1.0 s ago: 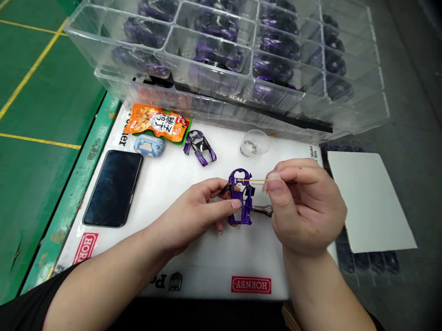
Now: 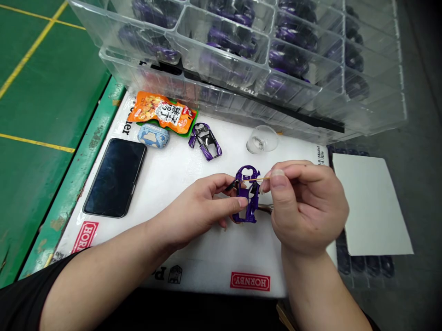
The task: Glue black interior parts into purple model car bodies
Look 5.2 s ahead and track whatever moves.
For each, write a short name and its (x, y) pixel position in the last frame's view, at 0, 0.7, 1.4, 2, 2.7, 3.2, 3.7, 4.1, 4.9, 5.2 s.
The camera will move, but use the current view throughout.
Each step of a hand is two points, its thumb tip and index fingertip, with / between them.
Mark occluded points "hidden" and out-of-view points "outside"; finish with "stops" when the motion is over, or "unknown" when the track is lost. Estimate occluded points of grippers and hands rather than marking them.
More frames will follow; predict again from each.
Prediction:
thin wooden glue stick: (259, 179) (269, 170) (273, 142) stops
right hand: (272, 174)/(276, 180) (283, 172)/(288, 175) (282, 139)/(280, 146) (279, 140)/(276, 147) stops

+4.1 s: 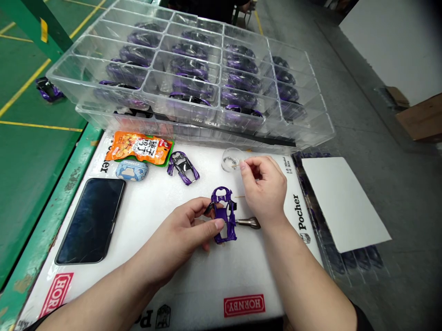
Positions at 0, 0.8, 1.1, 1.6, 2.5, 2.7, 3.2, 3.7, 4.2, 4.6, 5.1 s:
thin wooden glue stick: (238, 165) (238, 164) (238, 165) (245, 163) (243, 192) (263, 170) (241, 163) (238, 163) (239, 162) (243, 161) (248, 187)
right hand: (243, 162)/(242, 169) (244, 163)/(243, 169) (244, 162)/(244, 169) (253, 159)/(252, 164) (259, 187)/(262, 191) (281, 163)/(285, 172) (248, 159)/(248, 166) (243, 159)/(244, 165) (244, 159)/(244, 165) (250, 157)/(251, 162) (267, 183)/(272, 186)

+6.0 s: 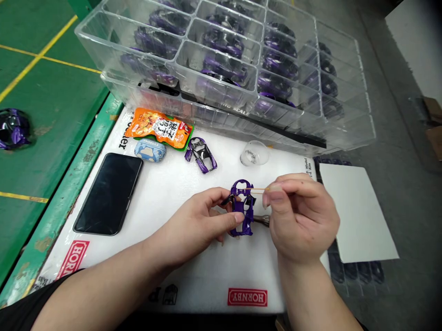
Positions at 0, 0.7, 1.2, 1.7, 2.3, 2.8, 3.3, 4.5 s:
thin wooden glue stick: (254, 189) (258, 158) (275, 158) (254, 190) (246, 192) (245, 193) (244, 193) (265, 165)
left hand: (256, 218)/(244, 211) (256, 216)/(246, 209) (254, 216)/(245, 208) (258, 216)/(245, 210) (254, 217)/(244, 208) (254, 220)/(243, 208) (254, 220)/(243, 210) (249, 215)/(238, 197)
right hand: (272, 187)/(274, 190) (266, 155)/(264, 159) (293, 155)/(292, 160) (271, 186)/(273, 189) (256, 190)/(258, 193) (253, 191)/(257, 194) (253, 191)/(255, 194) (275, 158)/(273, 165)

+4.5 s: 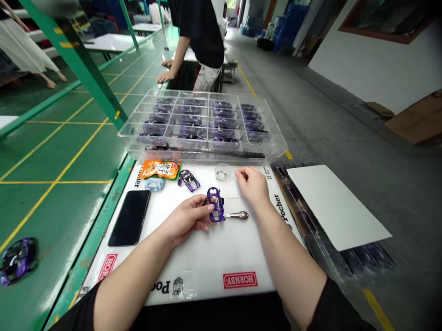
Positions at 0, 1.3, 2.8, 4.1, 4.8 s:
purple model car body shell: (215, 205) (197, 198) (193, 193) (211, 184) (210, 186)
purple and black model car body: (19, 260) outside hidden hidden hidden
left hand: (218, 207)/(216, 201) (21, 288)/(14, 292) unknown
right hand: (236, 172)/(237, 176) (206, 200)/(205, 183) (201, 193)/(199, 188) (219, 190)/(227, 194) (216, 199)/(225, 202)

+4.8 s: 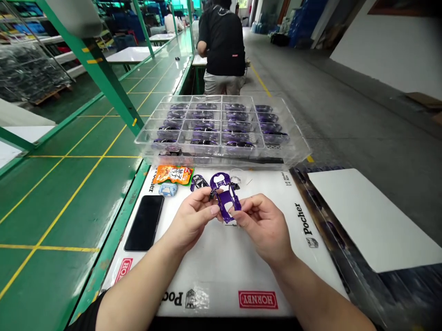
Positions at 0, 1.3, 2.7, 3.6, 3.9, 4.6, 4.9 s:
purple model car body shell: (225, 197) (231, 206) (232, 207) (234, 207) (234, 205) (237, 221) (237, 219)
left hand: (222, 208)/(223, 194) (228, 213)/(231, 199) (230, 219)/(230, 202) (234, 222)/(226, 204) (234, 218)/(230, 203) (238, 220)/(240, 212) (234, 217)/(233, 210)
right hand: (232, 212)/(241, 214) (234, 211)/(236, 191) (236, 207)/(236, 197) (239, 202)/(235, 195) (240, 201)/(238, 194) (241, 201)/(244, 203) (242, 202)/(245, 204)

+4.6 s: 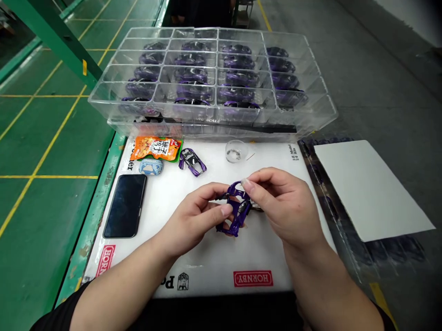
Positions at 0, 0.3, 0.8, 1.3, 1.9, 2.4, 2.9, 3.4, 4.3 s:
purple model car body shell: (235, 208) (234, 205) (229, 201) (228, 198) (223, 196) (221, 196) (229, 184) (226, 187) (222, 192)
left hand: (235, 207)/(238, 195) (231, 204)/(230, 193) (223, 199)/(226, 191) (221, 194)/(226, 188) (218, 190)/(223, 186) (214, 189)/(220, 184) (228, 203)/(220, 167) (226, 199)/(222, 174) (210, 171)/(210, 204)
right hand: (241, 182)/(244, 185) (242, 183)/(245, 186) (239, 187)/(239, 191) (236, 184)/(237, 189) (227, 192)/(229, 192) (227, 192)/(231, 199) (250, 174)/(251, 183) (250, 175)/(249, 184) (241, 186)/(236, 170)

